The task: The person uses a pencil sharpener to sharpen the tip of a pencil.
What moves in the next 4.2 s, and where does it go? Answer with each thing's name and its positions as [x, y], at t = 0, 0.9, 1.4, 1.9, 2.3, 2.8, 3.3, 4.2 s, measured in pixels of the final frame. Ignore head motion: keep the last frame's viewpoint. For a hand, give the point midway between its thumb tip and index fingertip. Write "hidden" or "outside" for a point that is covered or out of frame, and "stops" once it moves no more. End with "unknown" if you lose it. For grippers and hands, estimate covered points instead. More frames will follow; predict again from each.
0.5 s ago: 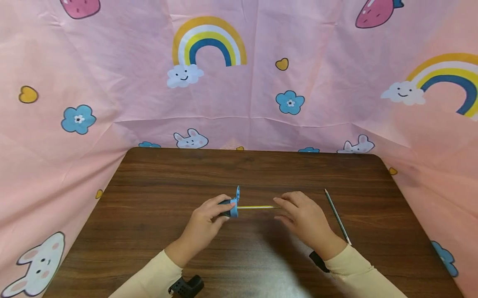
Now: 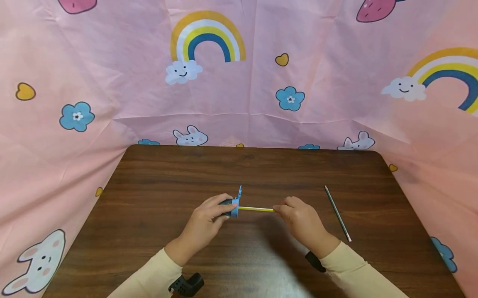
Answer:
blue pencil sharpener: [232, 207] [223, 201] [222, 200] [219, 199] stops
yellow pencil: [260, 209] [268, 203] [272, 200] [279, 197] [289, 194] [297, 194] [304, 196] [310, 199]
left hand: [226, 211] [217, 205] [216, 204] [213, 203] [212, 203] [212, 201] stops
right hand: [266, 211] [274, 209] [277, 208] [283, 206] [288, 204] [293, 202] [300, 202] [305, 205]

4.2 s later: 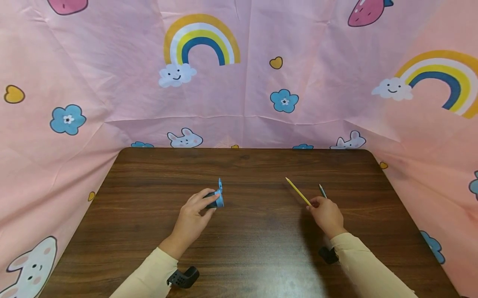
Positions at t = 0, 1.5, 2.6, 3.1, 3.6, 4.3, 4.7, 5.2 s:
right hand: [300, 205] [300, 210] [300, 211] [300, 212] [299, 211] [300, 202] [307, 200] [315, 200]

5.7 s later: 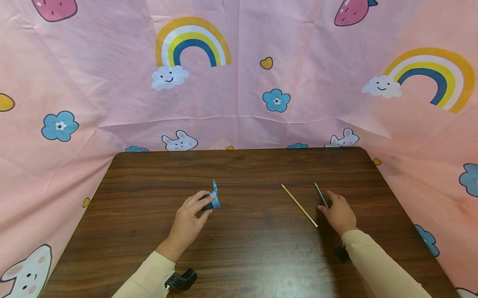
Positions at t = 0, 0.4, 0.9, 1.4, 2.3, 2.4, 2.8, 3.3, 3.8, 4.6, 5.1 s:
teal pencil: [327, 207] [328, 207] [327, 207] [327, 209] [330, 204] [329, 202] [327, 200] [316, 200] [299, 199] [272, 197] [267, 206]
right hand: [316, 198] [318, 202] [319, 207] [320, 208] [323, 203] [323, 201] [319, 199] [310, 199] [297, 199] [281, 198] [273, 201]

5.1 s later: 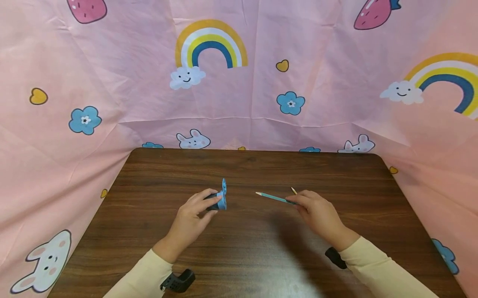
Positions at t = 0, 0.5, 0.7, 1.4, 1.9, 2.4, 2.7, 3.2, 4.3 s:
blue pencil sharpener: [219, 199] [223, 202] [224, 203] [229, 204] [230, 206] [232, 208] [231, 208] [230, 208] [227, 205]
teal pencil: [285, 200] [274, 203] [270, 204] [265, 204] [261, 205] [260, 207] [260, 206] [258, 206] [256, 205]
left hand: [212, 205] [216, 207] [217, 207] [222, 208] [224, 211] [226, 213] [225, 212] [224, 212] [222, 209]
right hand: [283, 203] [271, 205] [268, 204] [263, 204] [260, 204] [260, 206] [264, 204] stops

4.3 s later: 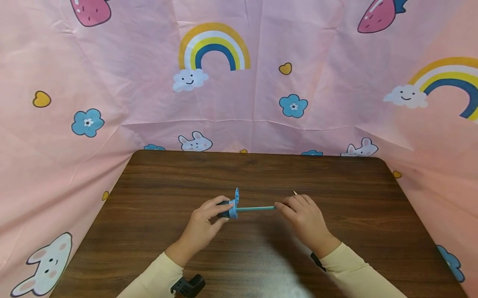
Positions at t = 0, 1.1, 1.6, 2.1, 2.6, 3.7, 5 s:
teal pencil: [258, 209] [259, 210] [258, 212] [259, 219] [259, 209] [259, 214] [260, 221]
left hand: [224, 212] [225, 213] [224, 214] [226, 219] [225, 213] [225, 216] [225, 222]
right hand: [270, 206] [265, 209] [267, 210] [268, 225] [265, 207] [262, 215] [269, 227]

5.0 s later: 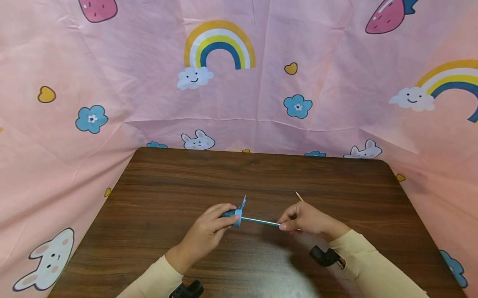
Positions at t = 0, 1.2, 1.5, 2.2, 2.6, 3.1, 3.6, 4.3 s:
teal pencil: [262, 222] [258, 212] [262, 222] [262, 213] [260, 211] [261, 223] [260, 212] [258, 210]
left hand: [227, 222] [224, 214] [228, 221] [228, 215] [225, 212] [227, 222] [226, 215] [222, 211]
right hand: [271, 228] [267, 213] [272, 229] [266, 207] [269, 209] [268, 229] [263, 209] [266, 208]

